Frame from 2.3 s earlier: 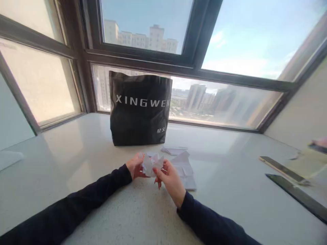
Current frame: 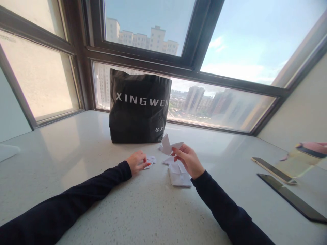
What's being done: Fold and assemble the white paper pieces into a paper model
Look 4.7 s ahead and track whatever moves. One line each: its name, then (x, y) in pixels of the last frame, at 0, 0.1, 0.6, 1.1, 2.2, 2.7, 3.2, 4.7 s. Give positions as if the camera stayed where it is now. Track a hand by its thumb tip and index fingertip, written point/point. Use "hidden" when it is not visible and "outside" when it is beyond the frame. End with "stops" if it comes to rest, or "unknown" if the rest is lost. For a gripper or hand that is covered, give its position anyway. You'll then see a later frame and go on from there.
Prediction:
small folded white paper bundle: (150, 161) (149, 159) (145, 161) (144, 160) (153, 157) (152, 160) (153, 159) (185, 190)
angular folded white paper piece: (170, 146) (164, 150) (162, 152) (154, 156) (150, 149) (152, 154) (152, 157) hidden
left hand: (150, 165)/(147, 164) (150, 163)/(148, 157) (146, 162)/(147, 155) (147, 156)/(141, 151) (146, 153)/(142, 153) (151, 169)/(155, 160) (152, 168)/(153, 162) (148, 151)/(152, 166)
right hand: (173, 149)/(172, 148) (168, 153)/(168, 152) (165, 156)/(167, 156) (156, 166)/(155, 165) (163, 159)/(164, 159) (159, 160)/(162, 162) (157, 162)/(160, 152) (191, 190)/(193, 173)

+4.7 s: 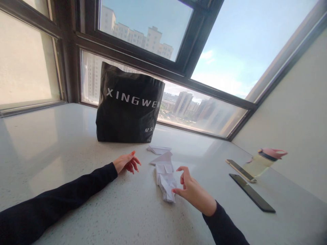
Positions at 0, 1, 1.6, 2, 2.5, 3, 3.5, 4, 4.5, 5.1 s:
left hand: (136, 151)/(140, 166) (138, 158)/(137, 161) (140, 175)/(144, 168) (139, 179)/(144, 170) unknown
right hand: (175, 189)/(178, 173) (173, 158)/(172, 153) stops

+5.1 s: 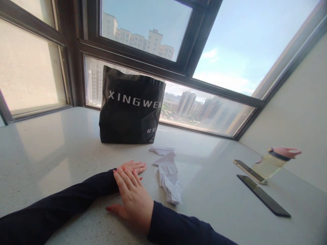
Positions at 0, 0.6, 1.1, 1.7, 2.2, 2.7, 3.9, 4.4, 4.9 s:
pile of folded white paper pieces: (168, 168) (168, 168) (168, 168) (156, 181) (153, 184) (141, 172) (139, 172) (138, 171) (137, 178)
narrow folded white paper stack: (162, 150) (162, 150) (162, 150) (144, 155) (145, 155) hidden hidden hidden hidden
left hand: (140, 179)/(147, 170) (141, 177)/(146, 171) (140, 180)/(146, 171) (139, 167)/(142, 155) (132, 164)/(137, 152) (125, 155)/(133, 147) (132, 163)/(134, 154) (127, 148)/(128, 141) (136, 159)/(143, 155)
right hand: (105, 213)/(113, 173) (132, 171)/(133, 156) (171, 147)/(170, 146) (150, 157)/(148, 147) (155, 202)/(147, 162) (156, 152)/(157, 147) (144, 168)/(145, 153) (155, 154)/(154, 148) (145, 160)/(143, 153)

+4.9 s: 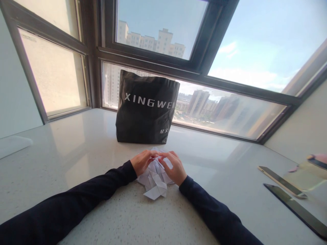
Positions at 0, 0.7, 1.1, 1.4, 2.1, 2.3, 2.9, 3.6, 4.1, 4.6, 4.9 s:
left hand: (152, 159)/(159, 155) (155, 174)/(156, 155) (149, 157)/(151, 145) (156, 178)/(155, 144) (152, 157)/(148, 140) (148, 153)/(147, 139) (147, 151)/(147, 139) (142, 155)/(148, 146) (141, 183)/(155, 178) (153, 158)/(154, 154) (148, 153)/(146, 143)
right hand: (162, 160)/(159, 154) (162, 161)/(164, 149) (181, 149)/(186, 143) (174, 151)/(176, 146) (165, 157)/(166, 151) (169, 155)/(169, 150) (163, 159)/(162, 153) (169, 158)/(170, 157) (171, 188)/(161, 165) (183, 156)/(178, 153) (173, 156)/(173, 161)

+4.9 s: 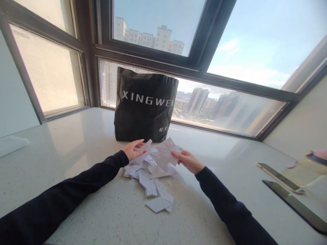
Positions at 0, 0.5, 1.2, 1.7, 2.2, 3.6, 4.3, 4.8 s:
pile of folded white paper pieces: (153, 176) (156, 175) (154, 167) (153, 166) (154, 161) (154, 168) (136, 164) (120, 163)
left hand: (147, 151)/(145, 141) (142, 197)/(152, 176) (153, 163)/(150, 155) (147, 166)/(148, 152) (155, 178)/(151, 177) (149, 153)/(148, 142) (177, 182)/(171, 167) (158, 172)/(158, 163)
right hand: (173, 154)/(172, 159) (171, 180)/(179, 183) (170, 160)/(176, 166) (171, 150)/(171, 156) (169, 156)/(168, 152) (169, 153)/(165, 156) (173, 149)/(167, 151) (165, 157)/(162, 152)

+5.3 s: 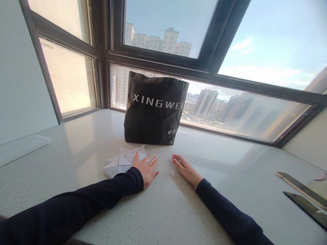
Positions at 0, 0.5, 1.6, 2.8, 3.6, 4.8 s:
left hand: (158, 172)/(159, 163) (164, 173)/(163, 157) (178, 205)/(180, 187) stops
right hand: (174, 161)/(171, 156) (174, 162)/(171, 157) (169, 168)/(168, 160) stops

